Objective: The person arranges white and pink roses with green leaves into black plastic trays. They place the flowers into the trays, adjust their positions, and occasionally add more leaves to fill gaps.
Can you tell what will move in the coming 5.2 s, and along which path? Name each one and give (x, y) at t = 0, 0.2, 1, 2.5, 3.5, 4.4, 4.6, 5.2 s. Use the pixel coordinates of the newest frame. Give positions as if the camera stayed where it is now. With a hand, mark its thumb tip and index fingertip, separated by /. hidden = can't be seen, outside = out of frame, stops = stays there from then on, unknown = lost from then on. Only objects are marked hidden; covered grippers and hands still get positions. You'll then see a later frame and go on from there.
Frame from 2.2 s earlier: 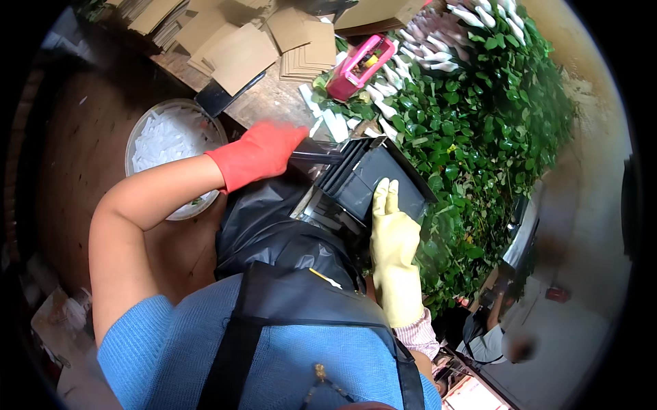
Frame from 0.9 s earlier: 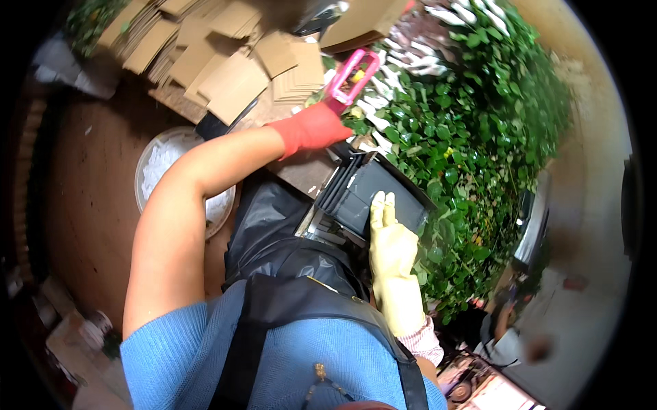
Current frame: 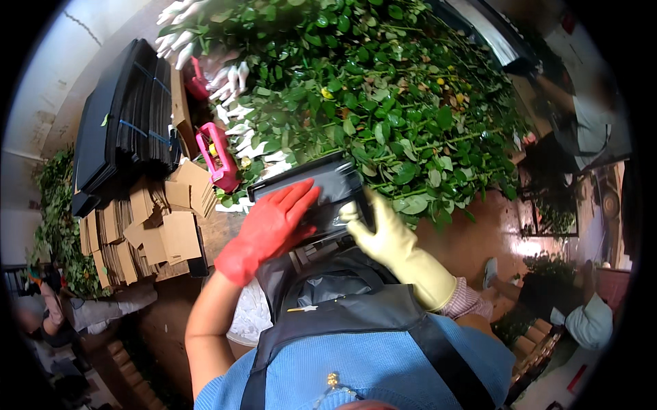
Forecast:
black plier stapler: (363, 208) (411, 179) (377, 213) hidden (236, 229) stops
rose bouquet in black wrapping: (320, 197) (328, 202) hidden (309, 198) (309, 198) (318, 204) (311, 203) (308, 204)
left hand: (315, 239)/(315, 183) (329, 233)/(327, 170) unknown
right hand: (351, 222)/(356, 181) (389, 199)/(398, 180) (390, 237)/(381, 200) (382, 250)/(380, 216) (425, 167)/(408, 155) (322, 225)/(309, 215) (319, 223)/(308, 212) (332, 216)/(320, 203)

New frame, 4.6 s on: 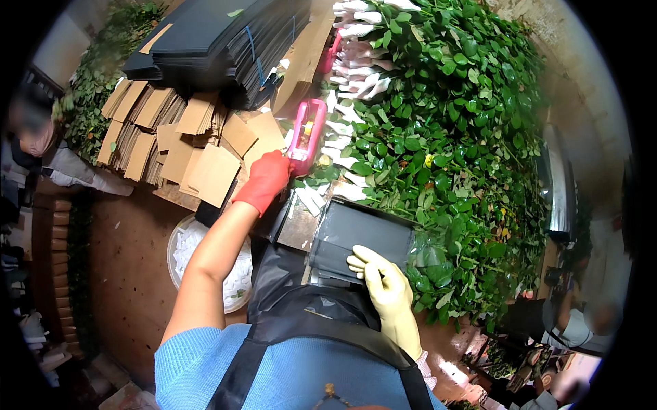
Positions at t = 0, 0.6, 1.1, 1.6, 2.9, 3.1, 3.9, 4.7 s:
rose bouquet in black wrapping: (361, 241) (366, 243) (356, 242) (356, 242) (357, 240) (354, 242) (359, 229) (383, 238)
left hand: (292, 165)/(282, 167) (340, 252)/(312, 252) (291, 147)/(283, 147) (295, 190)/(296, 195) (413, 206)/(435, 182) (421, 201)/(445, 180) (293, 241)/(299, 260) (330, 196)/(361, 216)
right hand: (366, 266)/(361, 250) (390, 273)/(385, 255) (367, 247)/(365, 223) (305, 188)/(285, 189) (410, 303)/(397, 297) (371, 285)/(361, 287) (335, 296)/(327, 275) (343, 382)/(332, 359)

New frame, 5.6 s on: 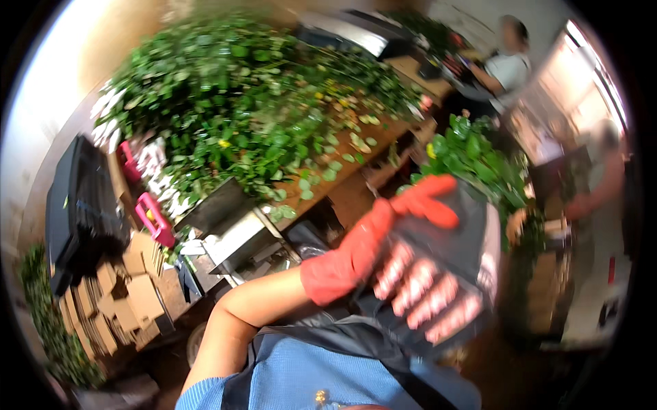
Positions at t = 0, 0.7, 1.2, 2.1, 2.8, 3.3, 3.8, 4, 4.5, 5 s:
rose bouquet in black wrapping: (439, 261) (385, 265) (393, 270) hidden hidden hidden hidden hidden hidden hidden
left hand: (383, 205)/(445, 220) (353, 219)/(375, 227) (328, 225)/(339, 226) (199, 278)/(236, 287) (246, 258)/(219, 235) (259, 256)/(253, 247) (119, 309)/(102, 304) (73, 304)/(65, 305) (64, 282)/(53, 275) (58, 276)/(58, 279)
right hand: (442, 252)/(442, 241) (380, 261)/(376, 246) (412, 284)/(401, 272) (363, 290)/(368, 289) (353, 244)/(361, 245) (239, 247)/(234, 226) (257, 262)/(246, 255) stops

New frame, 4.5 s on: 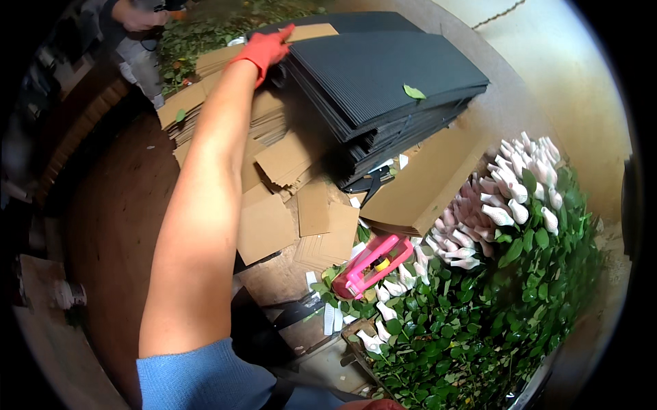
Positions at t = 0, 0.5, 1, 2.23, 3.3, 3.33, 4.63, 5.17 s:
brown cardboard strip: (311, 32) (312, 33) (254, 56) (305, 255) stops
black corrugated wrapping sheet: (354, 23) (354, 23) (354, 23) (334, 22) outside outside (334, 389) (336, 376)
left hand: (288, 49)/(298, 27) (296, 41)/(291, 39) (239, 80)/(241, 67) (270, 31)/(271, 30) outside (384, 407)/outside (330, 376)/(362, 366) (324, 375)/(360, 362)
right hand: (316, 379)/(323, 361) (314, 382)/(321, 363) (307, 393)/(315, 372) (309, 385)/(319, 362) outside outside (385, 396)/(390, 388) (374, 371)/(386, 363)

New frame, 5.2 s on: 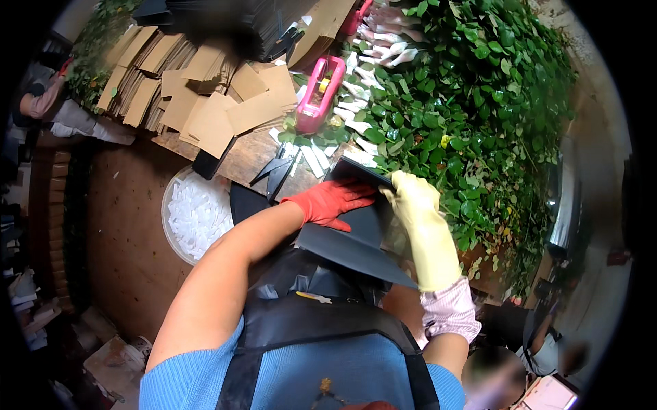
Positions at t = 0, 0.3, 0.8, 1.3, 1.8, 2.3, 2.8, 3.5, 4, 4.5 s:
brown cardboard strip: (255, 111) (255, 111) (239, 120) (292, 163) (343, 206) (343, 204) (332, 217) (336, 199) (335, 195) (340, 194)
black corrugated wrapping sheet: (359, 225) (367, 215) (382, 174) (397, 186) (374, 214) (364, 216) (356, 227) (367, 219) (367, 215) (370, 209)
long-stemmed rose with white netted bud: hidden hidden hidden hidden hidden hidden hidden (456, 143) (490, 144) (397, 248)
left hand: (348, 231)/(372, 199) (349, 229)/(373, 198) (353, 211)/(369, 190) (356, 218)/(368, 202) (321, 206)/(333, 191) (330, 214)/(336, 206) (316, 224)/(344, 214) (316, 221)/(344, 211) (319, 220)/(346, 206) (319, 226)/(336, 211)
right hand: (385, 193)/(391, 180) (355, 234)/(358, 181) (244, 155)/(233, 126) (297, 177)/(286, 145) (351, 207)/(353, 220) (345, 211)/(354, 223) (396, 212)/(387, 185) (488, 176)/(484, 167) (524, 201)/(521, 176) (430, 261)/(432, 248)

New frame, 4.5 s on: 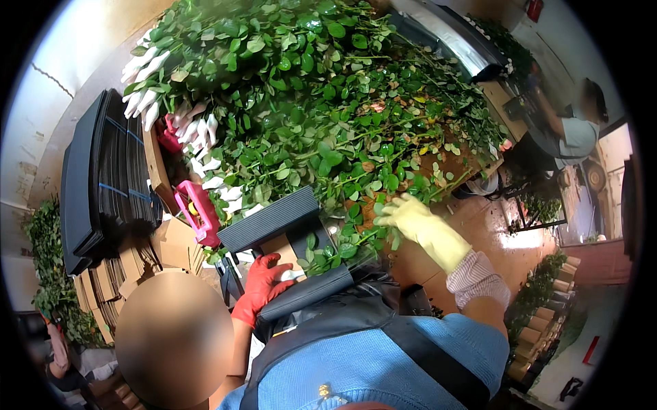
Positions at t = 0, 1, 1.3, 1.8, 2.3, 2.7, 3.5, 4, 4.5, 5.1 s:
long-stemmed rose with white netted bud: (361, 238) (344, 254) hidden hidden hidden hidden hidden hidden hidden hidden
long-stemmed rose with white netted bud: hidden hidden hidden (316, 151) (342, 226) hidden hidden hidden hidden hidden
long-stemmed rose with white netted bud: hidden hidden hidden hidden hidden (301, 120) (280, 109) (346, 209) (343, 227) hidden
long-stemmed rose with white netted bud: hidden hidden hidden hidden hidden hidden hidden (321, 153) (321, 153) (361, 125)
left hand: (292, 286)/(290, 265) (293, 286)/(283, 254) (290, 285)/(288, 266) (286, 274)/(287, 265) (287, 273)/(282, 258) (286, 266)/(283, 254) (285, 262)/(281, 254) (282, 259)/(271, 242) (282, 264)/(272, 247) (284, 261)/(276, 242)
right hand: (395, 218)/(386, 207) (384, 227)/(381, 220) (361, 176)/(350, 166) (372, 120)/(360, 112) (393, 182)/(377, 176) (316, 130)/(310, 127) (328, 99)/(312, 88) (379, 183)/(379, 179) (363, 175)/(353, 166) (425, 138)/(410, 127)

